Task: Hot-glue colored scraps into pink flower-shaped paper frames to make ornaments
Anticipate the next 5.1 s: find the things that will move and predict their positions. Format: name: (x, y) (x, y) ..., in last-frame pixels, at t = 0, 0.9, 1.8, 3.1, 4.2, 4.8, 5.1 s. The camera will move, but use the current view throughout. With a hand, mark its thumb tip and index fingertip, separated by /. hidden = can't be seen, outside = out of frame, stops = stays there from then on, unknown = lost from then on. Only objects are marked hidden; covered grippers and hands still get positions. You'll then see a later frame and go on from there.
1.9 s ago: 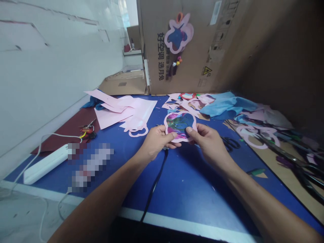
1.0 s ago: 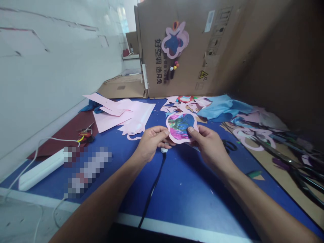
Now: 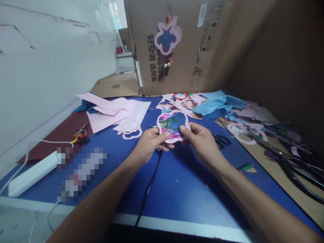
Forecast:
left hand: (175, 133)/(172, 134) (173, 139)/(171, 135) (173, 130)/(169, 133) (167, 132)/(167, 124) (171, 134)/(169, 128) (171, 136)/(171, 128) (170, 135)/(169, 130)
right hand: (178, 126)/(180, 133) (177, 126)/(180, 134) (177, 126)/(181, 133) (174, 133)/(185, 113) (175, 136)/(172, 133) stops

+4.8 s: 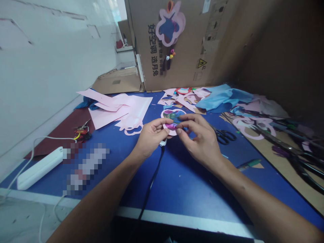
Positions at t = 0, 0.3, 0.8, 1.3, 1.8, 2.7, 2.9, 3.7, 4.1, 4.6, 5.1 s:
pink paper flower frame with colorful center: (173, 120) (173, 120) (173, 120) (173, 119) (172, 119) (162, 115) (156, 111) (142, 106) (140, 106) (146, 108) (153, 109)
white hot glue gun: (164, 141) (164, 141) (164, 141) (164, 141) (164, 141) (164, 141) (162, 131) (170, 133) (164, 132) (173, 123) (173, 125)
left hand: (174, 131)/(173, 123) (173, 130)/(172, 125) (173, 129)/(172, 126) (175, 131)/(174, 127) (174, 134)/(174, 128) (164, 121)/(159, 122) (157, 117)/(152, 118) (144, 111)/(139, 113) (142, 111)/(138, 113) (147, 113)/(143, 114) (154, 116)/(151, 117)
right hand: (180, 128)/(176, 129) (178, 130)/(175, 130) (175, 132)/(173, 129) (177, 130)/(176, 131) (178, 130)/(176, 132) (184, 125)/(179, 125) (171, 135)/(164, 134) (178, 144)/(175, 141) (170, 146)/(171, 136) (177, 124)/(173, 133) (174, 131)/(172, 137)

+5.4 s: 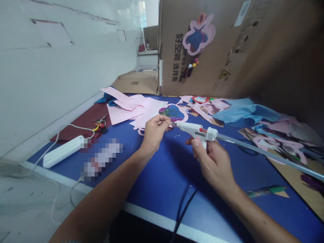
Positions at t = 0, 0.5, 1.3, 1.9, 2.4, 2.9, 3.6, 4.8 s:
white hot glue gun: (198, 132) (198, 132) (197, 133) (200, 133) (200, 133) (203, 133) (210, 131) (215, 129)
left hand: (173, 121)/(170, 121) (174, 122)/(170, 122) (175, 121)/(171, 122) (174, 121)/(170, 121) (174, 120)/(170, 121) (171, 116)/(164, 121) (166, 122)/(159, 121) (178, 123)/(161, 103)
right hand: (193, 139)/(190, 147) (192, 140)/(188, 145) (191, 139)/(191, 149) (193, 139)/(191, 146) (193, 138)/(192, 146) (195, 138)/(193, 148) (202, 135)/(197, 142) (198, 132)/(205, 133)

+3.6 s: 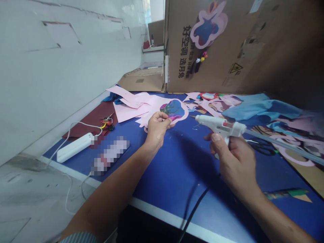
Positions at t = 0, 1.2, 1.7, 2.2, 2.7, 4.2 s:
pink paper flower frame with colorful center: (174, 110) (186, 111) (197, 120) (195, 126) (193, 126) (191, 128)
white hot glue gun: (222, 128) (226, 126) (235, 127) (232, 127) (231, 126) (227, 127)
left hand: (173, 119)/(166, 118) (185, 120)/(168, 100) (196, 131)/(184, 107) (199, 131)/(187, 120) (199, 134)/(190, 124) (191, 121)/(183, 125)
right hand: (212, 132)/(206, 140) (207, 129)/(215, 130) (216, 126)/(222, 126) (210, 130)/(218, 124) (211, 129)/(217, 125) (209, 130)/(213, 128)

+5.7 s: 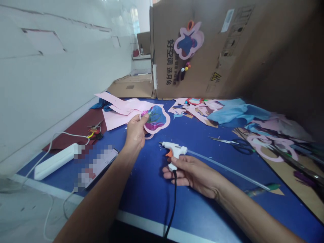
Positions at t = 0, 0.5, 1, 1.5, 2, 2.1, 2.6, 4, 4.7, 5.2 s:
pink paper flower frame with colorful center: (156, 118) (158, 119) (162, 121) (177, 132) (185, 130) (185, 130) (186, 131) (187, 146) (188, 152) (187, 152)
left hand: (151, 112)/(148, 114) (154, 112)/(151, 115) (157, 113)/(154, 117) (176, 125)/(171, 128) (188, 137)/(183, 138) (188, 137)/(182, 139) (189, 139)/(181, 142) (188, 137)/(181, 141) (191, 142)/(186, 143) (192, 142)/(184, 143)
right hand: (167, 157)/(168, 163) (164, 160)/(172, 172) (165, 165)/(174, 172) (186, 140)/(186, 143) (188, 139)/(191, 144) (188, 139)/(191, 144) (185, 142)/(188, 134) (188, 142)/(191, 131) stops

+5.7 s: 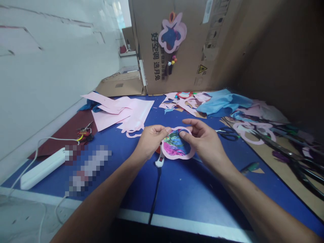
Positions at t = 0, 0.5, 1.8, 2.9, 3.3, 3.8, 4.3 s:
pink paper flower frame with colorful center: (178, 143) (180, 138) (182, 126) (177, 124) stops
right hand: (178, 132)/(182, 122) (182, 128)/(186, 120) (183, 126)/(187, 117) (174, 135)/(180, 124) (174, 135)/(180, 122) (178, 131)/(182, 120) (178, 131)/(183, 121)

